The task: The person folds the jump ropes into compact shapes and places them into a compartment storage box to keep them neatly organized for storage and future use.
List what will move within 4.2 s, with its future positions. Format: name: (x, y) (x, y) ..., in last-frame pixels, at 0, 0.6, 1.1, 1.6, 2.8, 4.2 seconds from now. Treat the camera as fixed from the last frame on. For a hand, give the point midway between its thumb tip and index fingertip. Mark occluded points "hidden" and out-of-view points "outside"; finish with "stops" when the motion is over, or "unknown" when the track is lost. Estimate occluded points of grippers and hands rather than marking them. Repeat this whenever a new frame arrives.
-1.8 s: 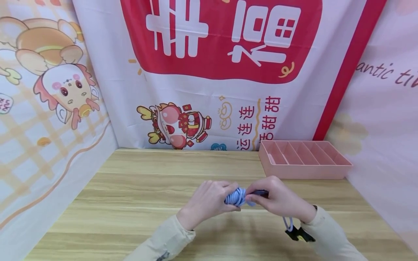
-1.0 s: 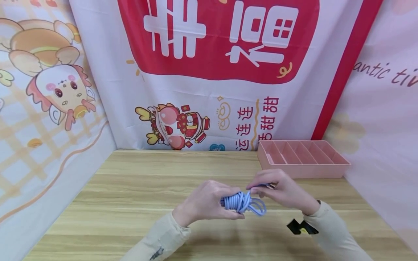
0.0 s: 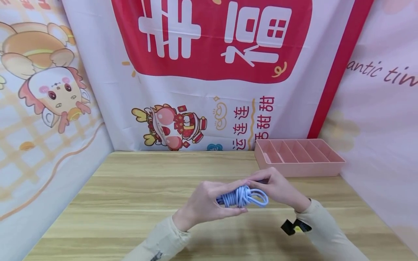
light blue jump rope: (238, 197) (223, 172) (222, 173) (224, 177) (229, 182) (230, 186)
left hand: (242, 196) (228, 171) (227, 172) (230, 176) (234, 181) (234, 185)
right hand: (240, 183) (242, 178) (244, 171) (245, 172) (241, 183) (245, 175)

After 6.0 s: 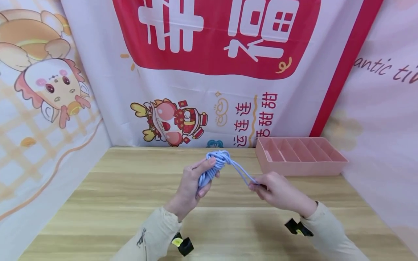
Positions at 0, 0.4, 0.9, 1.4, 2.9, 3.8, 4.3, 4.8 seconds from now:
light blue jump rope: (213, 167) (216, 168) (219, 165) (218, 163) (230, 170) (232, 171) (235, 172) (238, 172)
left hand: (213, 161) (216, 165) (220, 160) (217, 155) (231, 161) (229, 164) (233, 166) (236, 168)
right hand: (249, 189) (248, 190) (245, 191) (243, 194) (252, 179) (240, 179) (237, 183) (239, 179)

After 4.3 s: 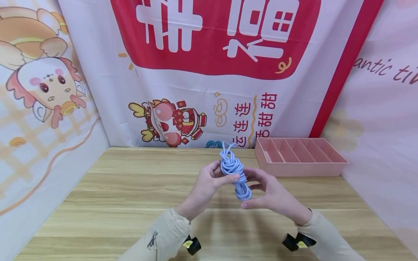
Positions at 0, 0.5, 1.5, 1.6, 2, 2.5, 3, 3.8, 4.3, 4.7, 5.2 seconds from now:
light blue jump rope: (235, 174) (238, 174) (250, 171) (254, 171) (277, 163) (283, 155) (279, 150) (272, 150) (272, 149) (272, 151) (271, 153)
left hand: (233, 167) (236, 170) (251, 173) (250, 176) (225, 175) (212, 172) (208, 173) (209, 178) (209, 181) (212, 183) (214, 185)
right hand: (236, 185) (238, 181) (250, 174) (253, 172) (274, 163) (280, 151) (277, 143) (270, 145) (269, 143) (270, 144) (268, 150)

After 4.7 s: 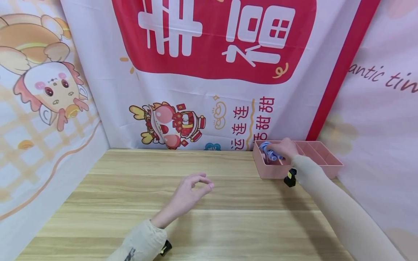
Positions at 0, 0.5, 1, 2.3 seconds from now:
right hand: (267, 147) (266, 153) stops

